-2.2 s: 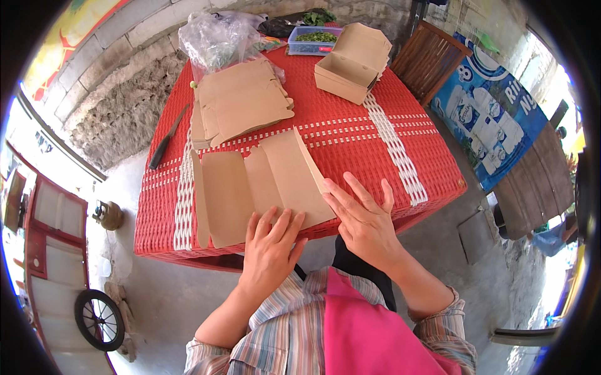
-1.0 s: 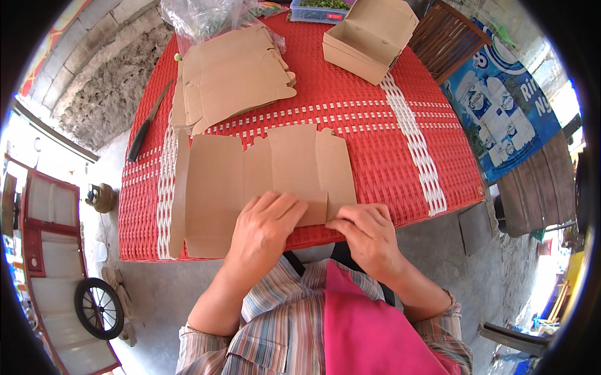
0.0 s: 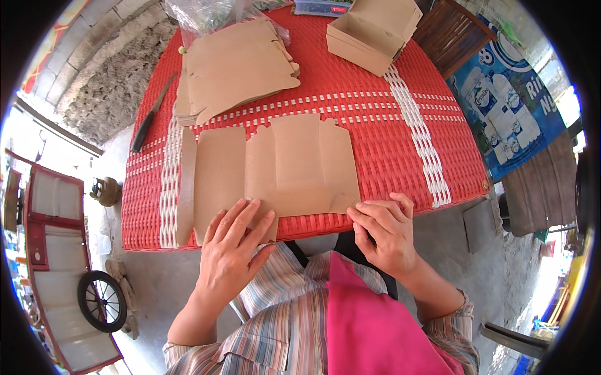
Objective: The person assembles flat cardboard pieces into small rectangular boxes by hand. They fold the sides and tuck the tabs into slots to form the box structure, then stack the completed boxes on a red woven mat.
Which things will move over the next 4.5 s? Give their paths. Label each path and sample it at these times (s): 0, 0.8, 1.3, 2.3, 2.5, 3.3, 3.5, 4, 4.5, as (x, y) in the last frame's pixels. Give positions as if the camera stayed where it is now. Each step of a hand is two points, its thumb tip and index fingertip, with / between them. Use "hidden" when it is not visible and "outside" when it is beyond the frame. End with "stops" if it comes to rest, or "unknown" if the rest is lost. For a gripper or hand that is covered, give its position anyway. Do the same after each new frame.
brown cardboard box blank: (269, 174) (268, 184) (266, 176) (261, 177) (261, 177) (287, 226) (295, 234) (314, 221) (306, 235)
left hand: (268, 247)/(263, 213) (245, 249)/(246, 235) (247, 221)/(234, 204) (252, 255)/(242, 227) (251, 256)/(243, 228) (246, 252)/(246, 245) (249, 254)/(246, 255) (208, 241)/(195, 229) (195, 230)/(216, 210)
right hand: (358, 225)/(353, 209) (288, 225)/(293, 221) (285, 232)/(266, 211) (281, 243)/(258, 227) (281, 248)/(259, 227) (347, 179)/(344, 144) (333, 191)/(332, 154) (338, 169)/(333, 156) (341, 177)/(334, 164)

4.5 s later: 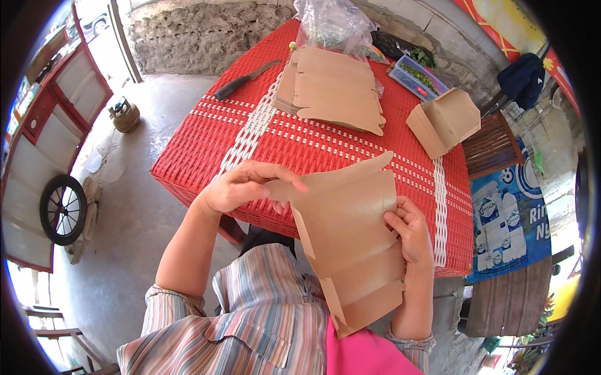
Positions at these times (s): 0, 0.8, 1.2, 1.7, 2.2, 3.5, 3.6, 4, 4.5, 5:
brown cardboard box blank: (351, 244) (353, 246) (352, 243) (355, 239) (380, 179) (372, 198) (371, 191) (364, 203) (367, 204) (339, 197)
left hand: (269, 195)/(301, 189) (283, 210)/(296, 206) (300, 194)/(307, 185) (302, 166)/(302, 135) (278, 202)/(307, 176) (302, 220)/(311, 192) (302, 219)/(313, 192) (301, 246)/(316, 222) (295, 247)/(312, 219) (299, 267)/(315, 251)
right hand: (385, 214)/(383, 203) (386, 217)/(384, 204) (386, 215)/(385, 203) (392, 208)/(390, 199) (413, 219)/(399, 227) (344, 218)/(350, 209) (345, 213)/(352, 197) (327, 246)/(328, 221) (341, 250)/(351, 228) (359, 267)/(361, 240)

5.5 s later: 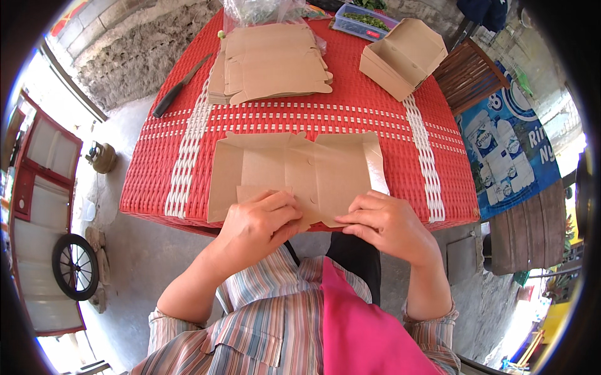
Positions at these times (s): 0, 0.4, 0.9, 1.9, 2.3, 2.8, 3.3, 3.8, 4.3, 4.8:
brown cardboard box blank: (299, 175) (299, 174) (301, 179) (300, 172) (300, 169) (299, 169) (301, 166) (305, 172) (289, 188) (285, 187)
left hand: (297, 228)/(297, 214) (302, 211)/(302, 202) (305, 246)/(322, 219) (307, 235)/(323, 209) (306, 235)/(325, 205) (307, 234)/(325, 207) (298, 238)/(315, 214) (311, 236)/(321, 224) (297, 258)/(303, 257) (310, 261)/(313, 244)
right hand: (350, 232)/(345, 220) (343, 209)/(344, 197) (338, 245)/(334, 215) (385, 230)/(379, 214) (382, 197)/(383, 186) (378, 219)/(378, 202) (399, 221)/(406, 193) (348, 248)/(353, 242) stops

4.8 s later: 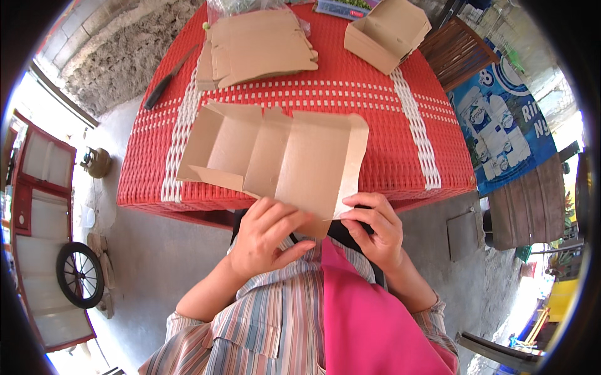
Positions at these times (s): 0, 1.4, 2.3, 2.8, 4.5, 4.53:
brown cardboard box blank: (276, 161) (242, 186) (240, 184) (243, 180) (261, 196) (261, 198)
left hand: (307, 234)/(308, 215) (300, 207)/(301, 204) (288, 202)/(282, 197) (296, 202)/(287, 195) (297, 203)/(309, 191) (298, 203)/(310, 189)
right hand: (343, 221)/(347, 214) (326, 198)/(334, 190) (313, 202)/(320, 198) (314, 200)/(319, 195) (322, 198)/(334, 189) (322, 196)/(335, 189)

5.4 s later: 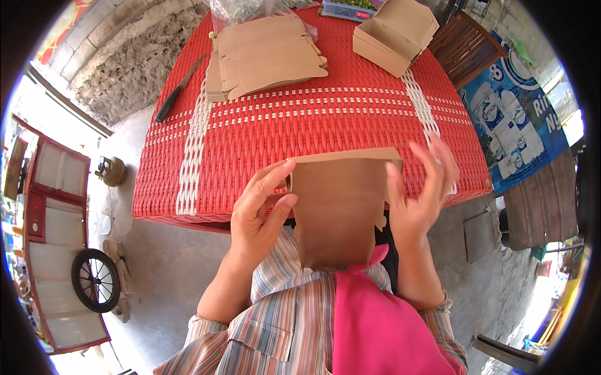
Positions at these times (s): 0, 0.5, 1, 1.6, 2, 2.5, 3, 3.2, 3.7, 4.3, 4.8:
brown cardboard box blank: (342, 204) (351, 209) (353, 209) (353, 208) (351, 208) (353, 209) (354, 206) (354, 207) (354, 206) (357, 203) (361, 208)
left hand: (292, 199)/(289, 162) (304, 211)/(298, 184) (299, 198)/(300, 189) (309, 201)/(301, 193) (309, 201)/(301, 191) (309, 198)/(305, 191) (305, 200)/(304, 193) (305, 202)/(302, 199) (310, 199)/(308, 196) (310, 197)/(308, 193) (315, 200)/(311, 199)
right hand: (403, 155)/(416, 148) (321, 196)/(324, 187) (327, 197)/(329, 193) (323, 203)/(327, 198) (322, 203)/(326, 199) (327, 200)/(326, 186) (326, 199)/(325, 186) (327, 205)/(324, 191) (328, 204)/(329, 195) (332, 201)/(329, 188) (331, 205)/(335, 196)

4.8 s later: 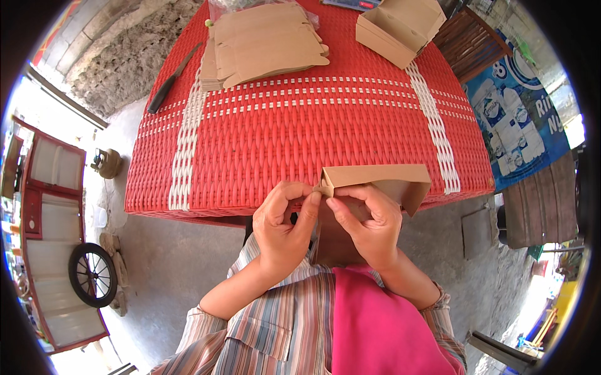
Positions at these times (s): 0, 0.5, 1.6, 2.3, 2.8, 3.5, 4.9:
brown cardboard box blank: (362, 204) (373, 188) (365, 201) (373, 191) (370, 194) (356, 204) (312, 247)
left hand: (313, 196)/(308, 194) (319, 194)/(315, 193) (320, 199)/(317, 192) (323, 204)/(311, 193) (322, 198)/(321, 196) (304, 183)/(297, 159) (318, 180)/(323, 166)
right hand: (330, 202)/(334, 192) (330, 199)/(336, 193) (337, 199)/(337, 186) (333, 203)/(334, 194) (338, 200)/(338, 190) (403, 221)/(409, 206) (353, 190)/(352, 177)

